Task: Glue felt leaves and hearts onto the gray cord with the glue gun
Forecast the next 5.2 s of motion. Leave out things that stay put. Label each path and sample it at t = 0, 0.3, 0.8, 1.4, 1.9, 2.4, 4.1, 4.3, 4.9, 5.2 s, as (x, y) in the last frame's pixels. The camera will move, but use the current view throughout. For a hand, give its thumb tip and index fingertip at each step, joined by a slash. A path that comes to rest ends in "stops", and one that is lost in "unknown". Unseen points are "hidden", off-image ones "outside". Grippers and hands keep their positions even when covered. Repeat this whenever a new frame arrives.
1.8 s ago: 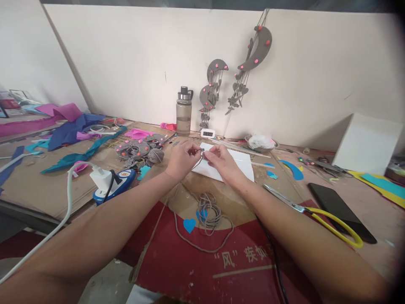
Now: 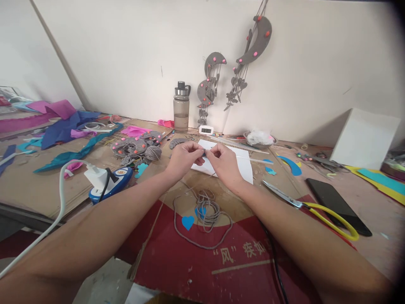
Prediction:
blue glue gun: hidden hidden hidden hidden hidden hidden (216, 155) (221, 141) (212, 140) (212, 141)
small blue felt piece: (204, 153) (206, 155) (205, 156) (202, 152) (205, 153) (204, 154) (199, 155) (194, 148) (187, 137) (188, 137)
left hand: (206, 151)/(204, 153) (206, 155)/(206, 156) (206, 159)/(205, 161) (200, 152)/(199, 154) (205, 151)/(202, 153) (205, 153)/(202, 154) (199, 154)/(196, 156) (194, 146)/(192, 150) (187, 138)/(184, 141) (187, 137)/(185, 141)
right hand: (208, 151)/(211, 157) (209, 153)/(210, 156) (208, 157)/(208, 159) (206, 154)/(207, 157) (207, 152)/(210, 156) (207, 154)/(207, 157) (223, 165)/(224, 165) (222, 152)/(221, 149) (210, 153)/(210, 148) (209, 153)/(210, 147)

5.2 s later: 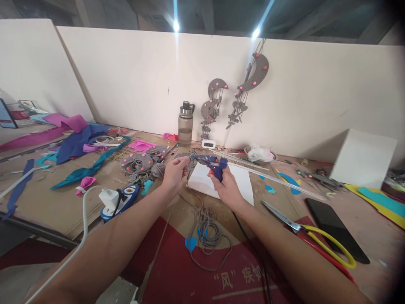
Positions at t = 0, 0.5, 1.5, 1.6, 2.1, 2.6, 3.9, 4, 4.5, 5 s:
blue glue gun: (214, 163) (213, 164) (214, 164) (214, 164) (215, 164) (219, 163) (217, 163) (217, 163) (215, 163) (221, 169)
right hand: (211, 175)/(212, 168) (211, 175)/(213, 167) (212, 175)/(213, 169) (212, 175)/(213, 168) (213, 174)/(215, 165) (215, 171)/(216, 167) (215, 173)/(215, 163) (214, 173)/(214, 164) (213, 174)/(213, 167) (223, 174)/(227, 179)

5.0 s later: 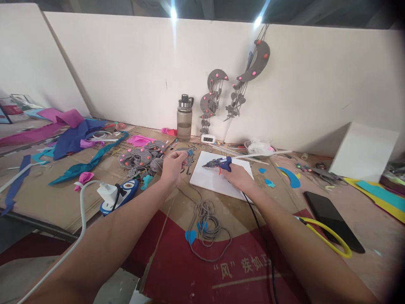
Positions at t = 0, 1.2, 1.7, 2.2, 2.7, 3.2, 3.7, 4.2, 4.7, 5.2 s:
blue glue gun: (220, 164) hidden hidden hidden hidden hidden hidden (222, 172) stops
small blue felt piece: (190, 153) (206, 163) (207, 165) (208, 166) (207, 169) (207, 170) (206, 170) (180, 150) (175, 147) (183, 148)
left hand: (189, 153)/(187, 157) (205, 163)/(202, 165) (206, 165)/(204, 167) (207, 166)/(207, 166) (204, 171)/(205, 172) (204, 171)/(205, 172) (204, 173)/(205, 173) (177, 152)/(178, 153) (175, 148)/(174, 149) (185, 148)/(182, 150)
right hand: (222, 168)/(227, 173) (209, 165)/(210, 167) (211, 165)/(213, 164) (212, 165)/(211, 167) (210, 169)/(208, 170) (209, 169)/(207, 171) (209, 170)/(208, 172) (212, 159)/(208, 164) (255, 163)/(236, 169) (228, 165)/(231, 177)

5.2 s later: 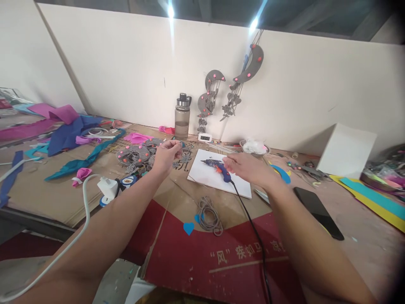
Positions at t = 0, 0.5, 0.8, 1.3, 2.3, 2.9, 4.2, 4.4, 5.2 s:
blue glue gun: (218, 166) (218, 164) (221, 153) (213, 151) (208, 153) (209, 153) (226, 165) stops
small blue felt piece: (182, 145) (190, 148) (189, 148) (187, 149) (187, 148) (189, 149) (200, 156) (203, 156) (203, 159)
left hand: (184, 145)/(181, 147) (190, 147)/(187, 151) (188, 148)/(186, 151) (187, 148)/(183, 151) (188, 148)/(184, 152) (189, 149)/(186, 153) (198, 157)/(199, 157) (200, 158)/(201, 159) (204, 161)/(203, 160)
right hand: (224, 161)/(227, 172) (220, 171)/(224, 171) (223, 164)/(223, 159) (210, 162)/(210, 154) (208, 165)/(208, 160) (208, 165)/(209, 160) unknown

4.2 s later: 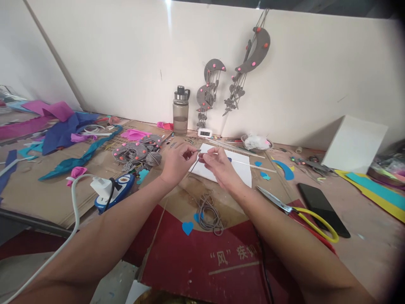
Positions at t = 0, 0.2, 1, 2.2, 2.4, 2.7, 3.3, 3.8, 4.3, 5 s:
small blue felt piece: (199, 153) (201, 152) (202, 155) (201, 156) (201, 157) (202, 158) (205, 160) (200, 168) (202, 168) (207, 172)
left hand: (196, 153)/(197, 154) (199, 155)/(199, 155) (203, 158)/(202, 157) (200, 156)/(198, 156) (201, 157)/(198, 157) (203, 157)/(200, 158) (200, 154)/(201, 158) (201, 167)/(200, 167) (197, 156)/(199, 160) (200, 169)/(198, 160)

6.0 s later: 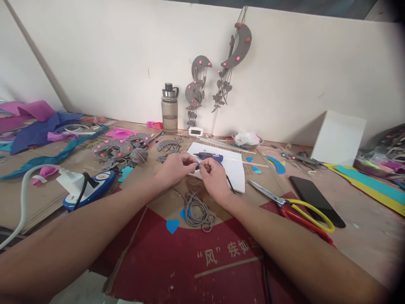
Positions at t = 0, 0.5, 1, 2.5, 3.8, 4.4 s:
blue glue gun: (211, 156) (211, 156) (211, 156) (211, 156) (208, 150) (204, 152)
small blue felt piece: (197, 166) (196, 163) (197, 168) (154, 122) (180, 146) (184, 148)
left hand: (196, 166)/(198, 167) (196, 163)/(196, 165) (199, 166)/(199, 168) (155, 119)/(153, 124) (180, 146)/(177, 151) (183, 149)/(181, 151)
right hand: (201, 167)/(200, 169) (200, 164)/(199, 165) (202, 165)/(201, 168) (202, 165)/(200, 163) (204, 163)/(208, 153) (203, 166)/(203, 158)

